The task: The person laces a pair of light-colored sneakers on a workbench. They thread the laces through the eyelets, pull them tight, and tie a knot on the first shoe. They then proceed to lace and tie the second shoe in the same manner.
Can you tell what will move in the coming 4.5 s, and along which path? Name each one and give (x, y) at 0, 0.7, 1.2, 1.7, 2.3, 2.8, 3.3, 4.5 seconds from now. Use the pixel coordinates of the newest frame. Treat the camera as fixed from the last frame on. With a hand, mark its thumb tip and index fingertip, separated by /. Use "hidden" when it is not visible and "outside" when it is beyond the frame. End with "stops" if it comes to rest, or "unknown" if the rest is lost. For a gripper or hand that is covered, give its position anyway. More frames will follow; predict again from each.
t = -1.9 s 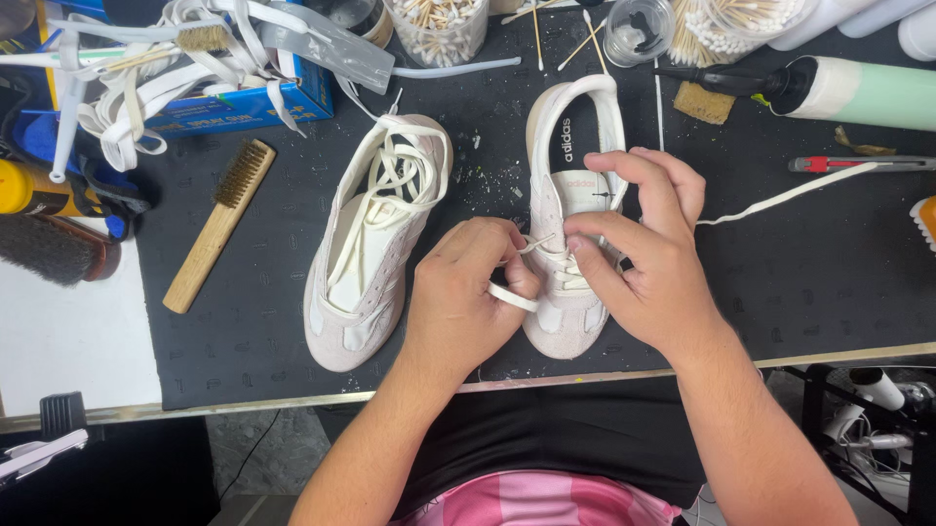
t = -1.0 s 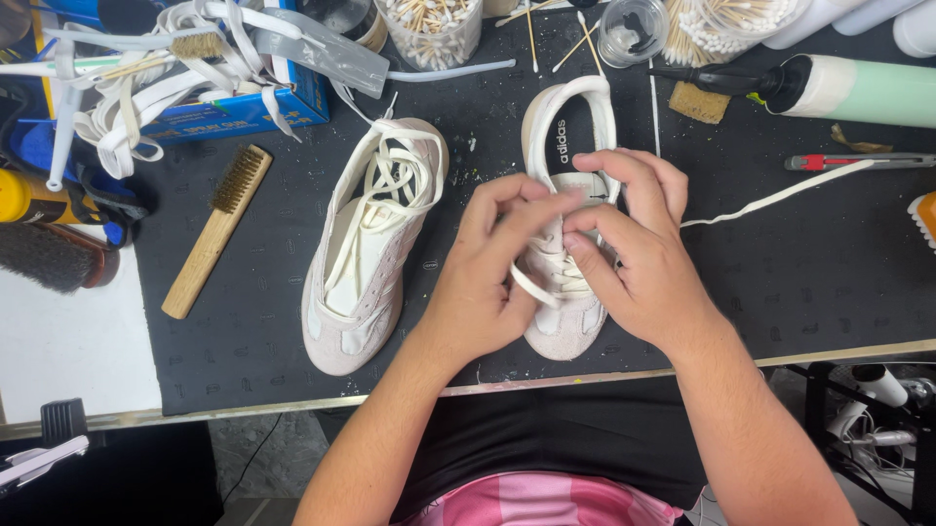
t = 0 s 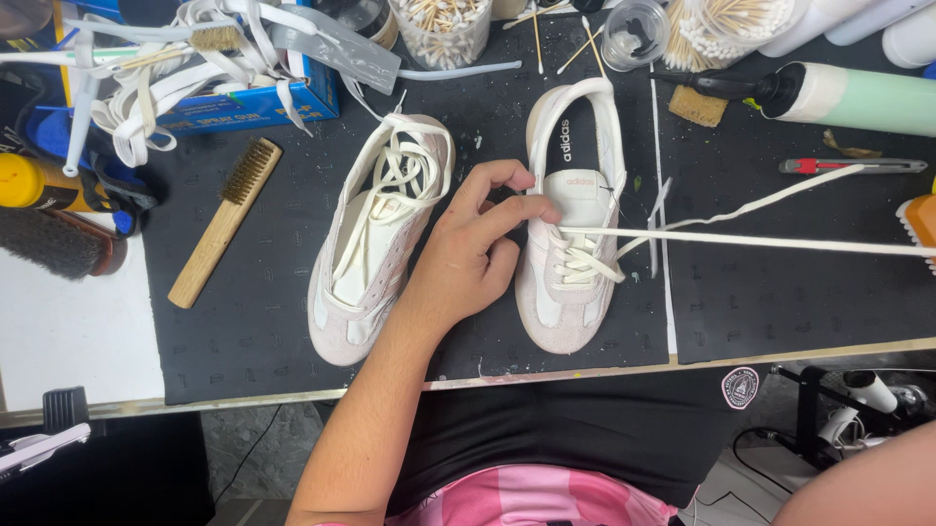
white Adidas sneaker: (570, 213) (581, 235) (584, 222) (579, 222) (578, 211) stops
white shoelace: (614, 237) (606, 253) (613, 246) (612, 244) (639, 241) (604, 248) (568, 261) (561, 257)
left hand: (501, 242)/(554, 215) (586, 202)/(591, 179) (600, 187)/(596, 156) (595, 183)/(580, 168) (608, 346)/(620, 258) (491, 375)/(477, 285) (217, 262)/(211, 234) (398, 264)/(430, 239)
right hand: (880, 164)/(893, 152) (628, 256)/(634, 235) (670, 249)/(665, 237) (695, 253)/(698, 243) (619, 324)/(607, 314) (635, 367)/(609, 314) (789, 179)/(817, 168) (593, 312)/(591, 291)

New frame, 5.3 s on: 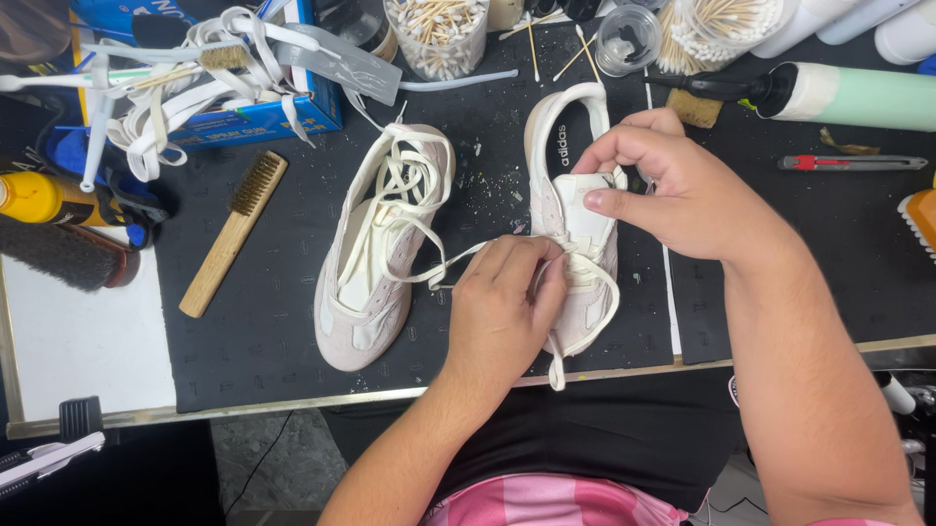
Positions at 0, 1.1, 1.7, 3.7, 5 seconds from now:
white Adidas sneaker: (576, 216) (579, 220) (580, 229) (581, 232) (580, 238)
white shoelace: (578, 267) (599, 271) (599, 279) (602, 261) (595, 274)
left hand: (560, 265)/(553, 251) (580, 252)/(582, 241) (588, 276)/(569, 132) (602, 208)/(631, 164) (568, 268)/(630, 164)
right hand: (588, 206)/(581, 177) (578, 204)/(602, 192) (614, 239)/(588, 198) outside (614, 277)/(611, 269)

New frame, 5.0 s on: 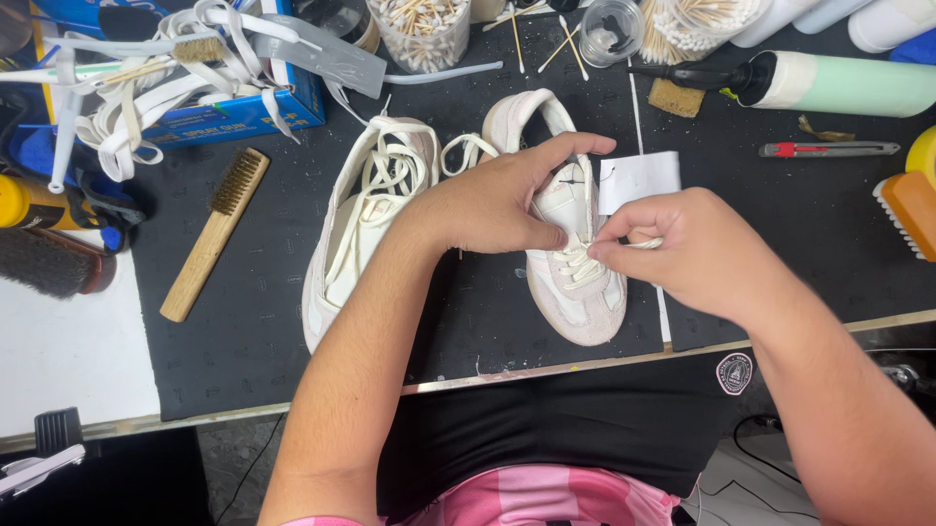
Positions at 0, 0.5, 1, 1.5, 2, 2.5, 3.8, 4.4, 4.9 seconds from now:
white Adidas sneaker: (566, 219) (566, 222) (558, 222) (552, 222) (554, 218) (556, 203) (551, 202) (557, 202) (566, 207)
white shoelace: (584, 256) (578, 259) (572, 257) (568, 253) (570, 256) (569, 237) (574, 236) (571, 239) (582, 241)
left hand: (556, 249)/(611, 144) (558, 250)/(612, 147) (563, 236)/(603, 147) (562, 224)/(592, 147) (581, 198)/(580, 135) (558, 268)/(558, 237) (556, 242)/(545, 238) (548, 267)/(546, 231) (558, 218)/(565, 172)
right hand: (602, 257)/(598, 250) (610, 245)/(587, 232) (598, 253)/(586, 244) (582, 253)/(584, 236) (578, 246)/(585, 229) (587, 221)/(570, 181) (577, 188)/(567, 170) (596, 228)/(599, 189) (608, 241)/(617, 230)

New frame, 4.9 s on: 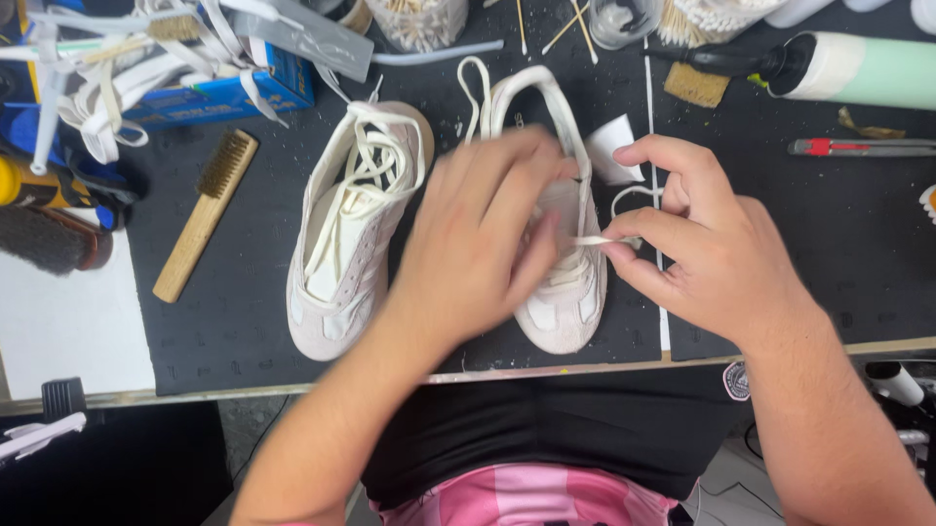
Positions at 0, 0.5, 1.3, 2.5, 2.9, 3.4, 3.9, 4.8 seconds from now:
white shoelace: (581, 248) (578, 247) (565, 260) (582, 240) (594, 236) (595, 244) (547, 222) (522, 200)
left hand: (550, 226)/(559, 177) (563, 195)/(562, 146) (544, 249)/(565, 152) (559, 207)/(572, 169) (569, 228)/(568, 209) (577, 223)/(580, 206) (334, 91)/(342, 90) (17, 86)/outside
right hand: (609, 250)/(619, 240) (635, 217)/(650, 231) (583, 249)/(583, 237) (700, 229)/(709, 213) (617, 217)/(627, 207) (606, 216)/(616, 196) (639, 229)/(585, 192) (611, 221)/(594, 197)

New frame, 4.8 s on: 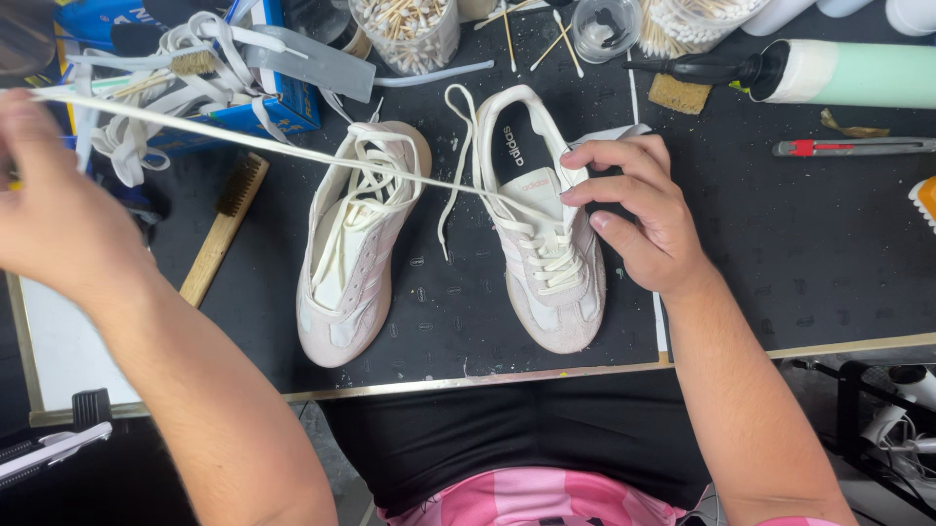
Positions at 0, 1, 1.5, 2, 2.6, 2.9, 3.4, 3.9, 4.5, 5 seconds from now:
white shoelace: (512, 212) (536, 241) (504, 216) (587, 243) (548, 242) (543, 234) (555, 238) (533, 230) (520, 259) (526, 262)
left hand: (55, 135)/(33, 118) (529, 195)/(531, 182) (501, 220)/(539, 168) (486, 207)/(506, 190) (500, 240)/(493, 254) (517, 229)/(513, 197) (522, 222)/(524, 234) (303, 271)/(294, 233) (421, 231)/(437, 216) (507, 225)/(492, 202)
right hand: (587, 221)/(570, 200) (536, 267)/(565, 218) (525, 252)/(523, 249) (848, 278)/(852, 268) (609, 229)/(590, 205) (577, 218)/(550, 196) (581, 216)/(564, 209) (601, 209)/(583, 199) (547, 248)/(547, 232) (555, 219)/(547, 207)

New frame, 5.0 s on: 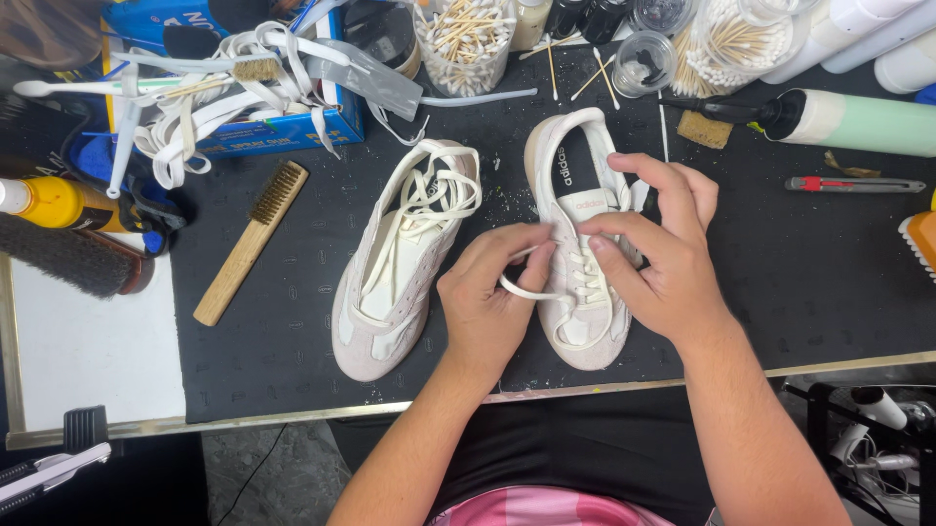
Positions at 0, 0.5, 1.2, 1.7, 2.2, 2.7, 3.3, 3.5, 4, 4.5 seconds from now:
white Adidas sneaker: (579, 238) (571, 235) (577, 246) (582, 246) (584, 263) (606, 261) (605, 251) (605, 251) (584, 260) (585, 267)
white shoelace: (567, 285) (555, 282) (605, 258) (607, 268) (609, 277) (649, 269) (592, 265) (584, 273) (602, 288) (600, 287)
left hand: (549, 247)/(537, 224) (553, 244)/(511, 239) (520, 255)/(569, 221) (528, 256)/(577, 224) (592, 218)/(602, 192) (615, 280)/(647, 238) (460, 141)/(403, 81) (560, 220)/(560, 166) (615, 261)/(649, 215) (611, 259)/(627, 244)
right hand: (593, 243)/(587, 231) (576, 248)/(574, 229) (861, 178)/(848, 178) unknown

